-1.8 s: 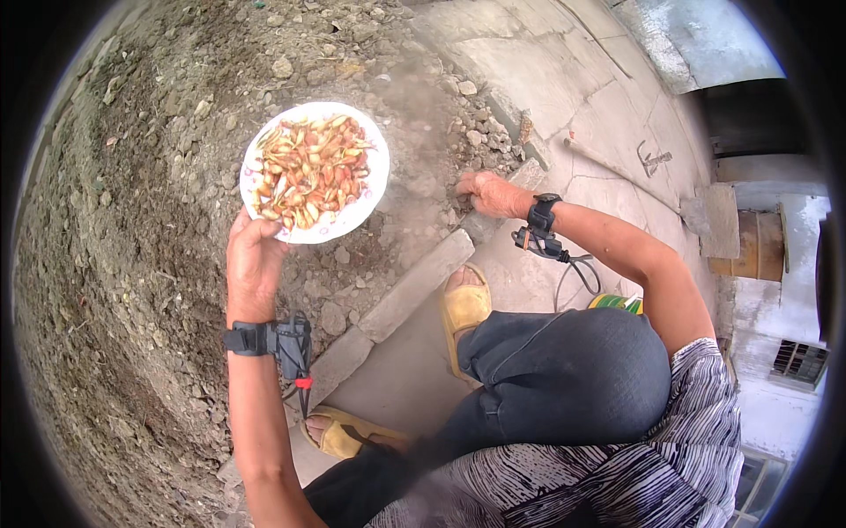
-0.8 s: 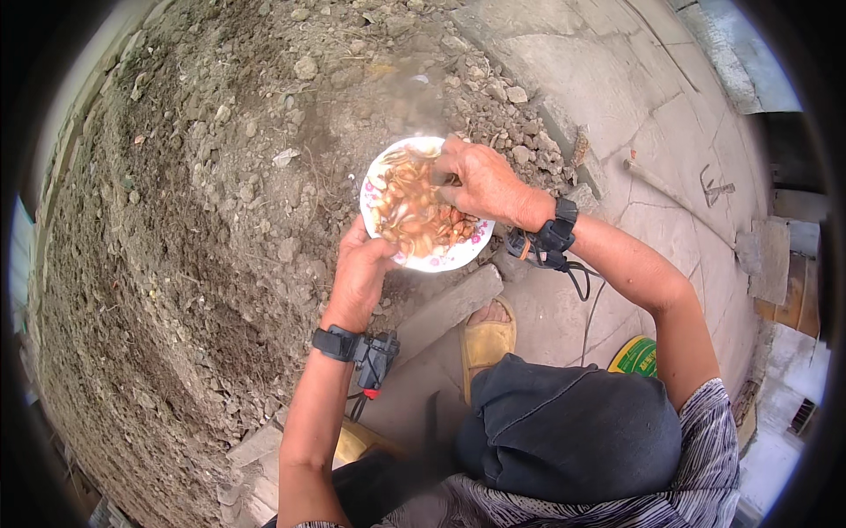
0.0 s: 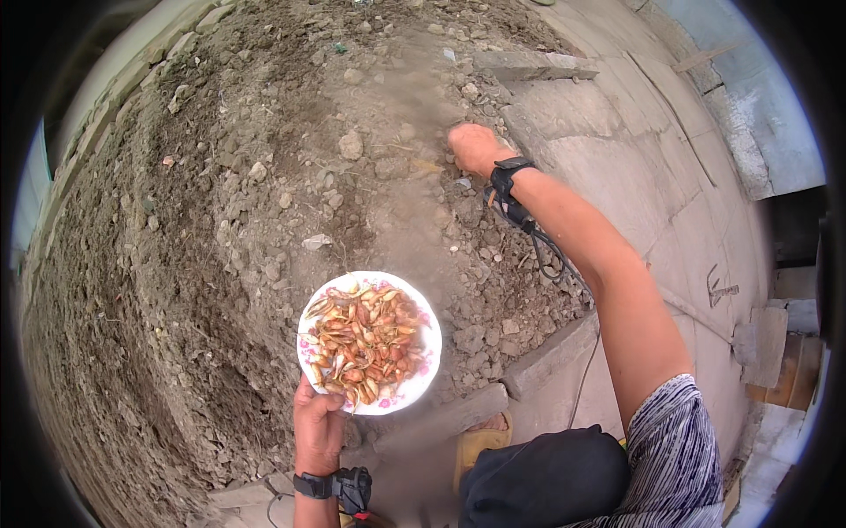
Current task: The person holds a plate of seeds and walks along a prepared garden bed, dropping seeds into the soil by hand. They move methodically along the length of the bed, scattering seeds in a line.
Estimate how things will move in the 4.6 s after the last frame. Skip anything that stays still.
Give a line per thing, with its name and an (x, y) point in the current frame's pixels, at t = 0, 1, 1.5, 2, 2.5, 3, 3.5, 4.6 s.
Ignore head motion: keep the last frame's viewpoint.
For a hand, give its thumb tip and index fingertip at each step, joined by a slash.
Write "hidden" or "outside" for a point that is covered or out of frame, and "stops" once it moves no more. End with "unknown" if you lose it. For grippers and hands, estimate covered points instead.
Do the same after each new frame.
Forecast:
white floral plate of seed bulbs: (369, 343) (376, 293) (413, 300) (415, 288) (416, 293) (419, 298) (420, 299) (412, 326)
left hand: (340, 398)/(328, 352) (353, 346)/(343, 301) (389, 343)/(385, 298) (391, 334)/(385, 293) (395, 341)/(386, 301) (400, 342)/(390, 307) (400, 343)/(391, 308) (381, 368)/(383, 308)
right hand: (460, 153)/(460, 149) (473, 169)/(471, 161) (401, 311)/(389, 309) (441, 221)/(434, 220) (420, 77)/(425, 77) (419, 93)/(417, 90) (418, 95)/(419, 89) (400, 298)/(400, 282)

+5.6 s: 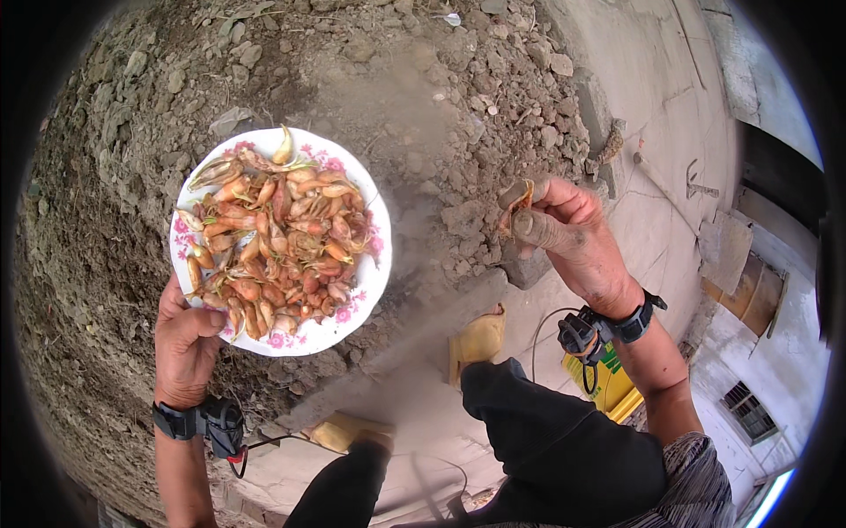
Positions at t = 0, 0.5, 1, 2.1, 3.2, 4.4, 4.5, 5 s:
white floral plate of seed bulbs: (280, 242) (196, 396) outside hidden hidden hidden hidden hidden
small orange seed bulb: (517, 206) (564, 333) hidden hidden hidden hidden hidden hidden
left hand: (215, 319)/(213, 249) (162, 469)/(139, 403) outside unknown
right hand: (517, 222)/(507, 211) (576, 330)/(576, 328) (678, 422)/(675, 424) (794, 252)/(792, 254) unknown

